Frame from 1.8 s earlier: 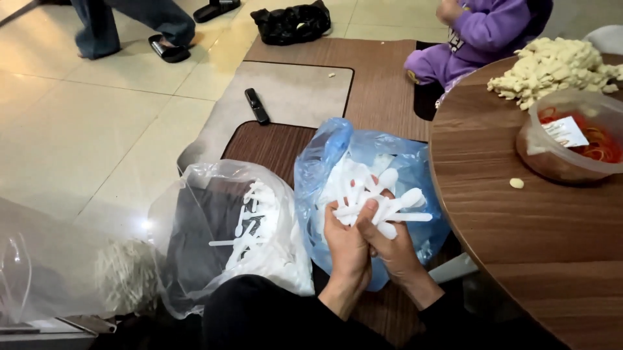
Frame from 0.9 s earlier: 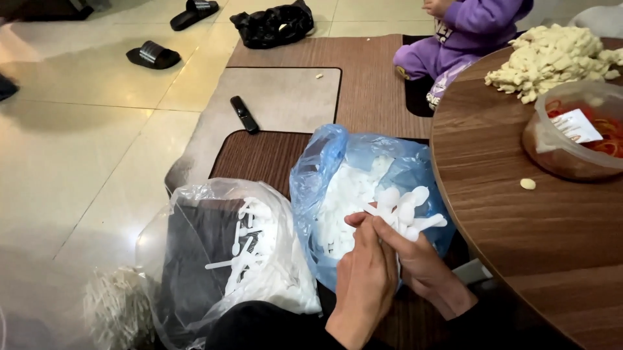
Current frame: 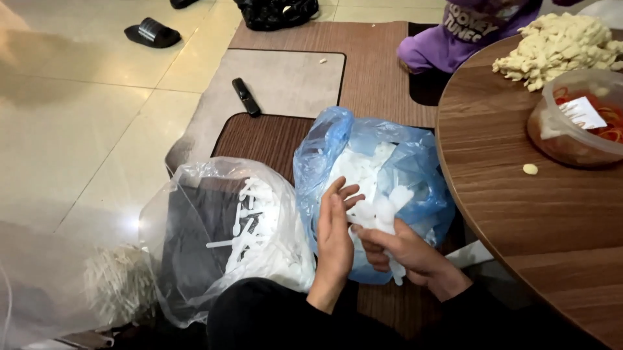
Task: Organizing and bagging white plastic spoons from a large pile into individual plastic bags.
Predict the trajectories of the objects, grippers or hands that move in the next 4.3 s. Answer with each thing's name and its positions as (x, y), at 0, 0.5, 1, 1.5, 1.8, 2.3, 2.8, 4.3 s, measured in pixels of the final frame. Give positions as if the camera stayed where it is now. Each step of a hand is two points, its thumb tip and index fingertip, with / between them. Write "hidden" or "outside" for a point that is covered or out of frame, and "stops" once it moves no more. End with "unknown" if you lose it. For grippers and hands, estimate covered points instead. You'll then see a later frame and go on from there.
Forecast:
bunch of white plastic spoons: (380, 220) (371, 246) (359, 240) (379, 255) (384, 249) (414, 206) (393, 221) (412, 199)
left hand: (336, 198)/(347, 180) (369, 208)/(371, 199) (314, 195)/(323, 187) (367, 210)/(372, 191) (371, 209)/(356, 180) (343, 212)/(365, 197) (319, 216)/(362, 197) (378, 220)/(383, 204)
right hand: (363, 234)/(366, 242) (352, 266)/(365, 266) (357, 258)/(363, 271) (378, 213)/(346, 215) (382, 213)/(352, 221) (406, 177)/(398, 199) (364, 216)/(357, 228) (398, 192)/(384, 201)

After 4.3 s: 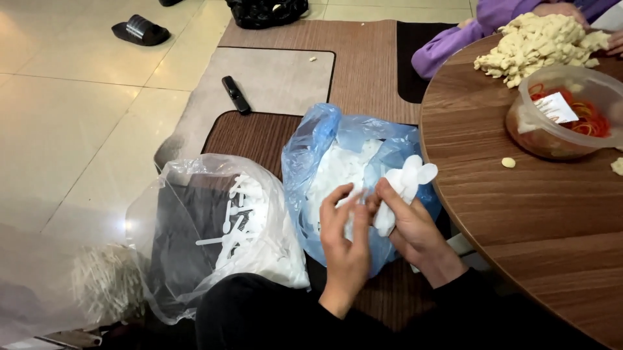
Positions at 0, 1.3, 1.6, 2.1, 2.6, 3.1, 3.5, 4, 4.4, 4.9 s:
bunch of white plastic spoons: (399, 191) (371, 219) (384, 218) (368, 217) (379, 209) (377, 219) (388, 212) (380, 217) (379, 220) (386, 216)
left hand: (365, 211)/(370, 195) (310, 212)/(363, 188) (317, 208)/(363, 186) (366, 204)/(368, 192) (282, 196)/(279, 186) (359, 209)/(351, 193) (301, 190)/(304, 181) (353, 201)/(340, 172) (345, 194)/(342, 195) (343, 200)/(325, 174)
right hand: (385, 185)/(372, 193) (342, 230)/(345, 225) (353, 217)/(354, 218) (344, 231)/(359, 242) (357, 212)/(363, 219) (357, 215)/(359, 230) (369, 206)/(362, 216) (363, 222)/(368, 232) (363, 218)/(360, 230) (370, 204)/(360, 211)

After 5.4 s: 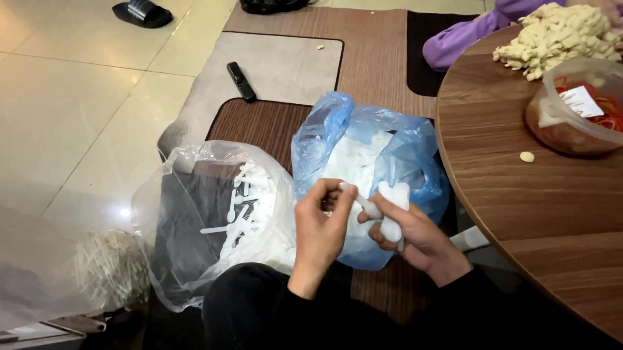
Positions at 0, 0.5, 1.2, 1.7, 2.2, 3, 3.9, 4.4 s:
bunch of white plastic spoons: (393, 208) (399, 204) (401, 198) (401, 197) (416, 189) (383, 208) (393, 205) (394, 201)
left hand: (355, 190)/(350, 189) (354, 190)/(343, 162) (333, 202)/(331, 192) (360, 204)/(344, 180) (338, 195)/(338, 182) (368, 186)/(369, 182) (368, 191)/(357, 164) (394, 197)/(390, 187)
right hand: (377, 194)/(370, 205) (388, 190)/(385, 195) (389, 191)/(380, 188) (388, 194)/(382, 183) (397, 185)/(384, 188) (395, 187)/(390, 187) (389, 192)/(381, 190) (385, 190)/(379, 193)

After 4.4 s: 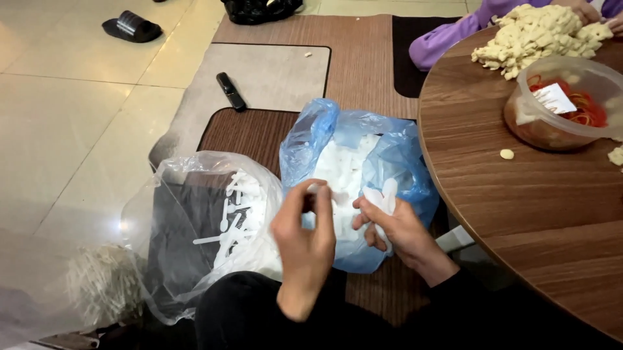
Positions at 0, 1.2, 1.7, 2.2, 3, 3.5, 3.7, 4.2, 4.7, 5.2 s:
bunch of white plastic spoons: (383, 202) (388, 203) (391, 200) (378, 207) (370, 214) (370, 216) (383, 197) (365, 205) (365, 204) (378, 193)
white plastic spoon: hidden hidden hidden hidden hidden (320, 186) (301, 229) hidden hidden hidden
left hand: (371, 199)/(367, 189) (337, 195)/(338, 189) (345, 206)/(337, 183) (346, 199)/(350, 201) (350, 205)/(339, 189) (318, 188)/(321, 184) (311, 209)/(310, 203) (356, 207)/(350, 194) (339, 200)/(337, 196) (309, 203)/(302, 195)
right hand: (373, 192)/(368, 195) (374, 191)/(366, 196) (371, 191)/(364, 204) (357, 197)/(359, 227) (356, 210)/(355, 223) (354, 212)/(354, 228) (372, 199)/(366, 196) (362, 211)/(353, 215) (365, 207)/(349, 208) (375, 196)/(365, 202)

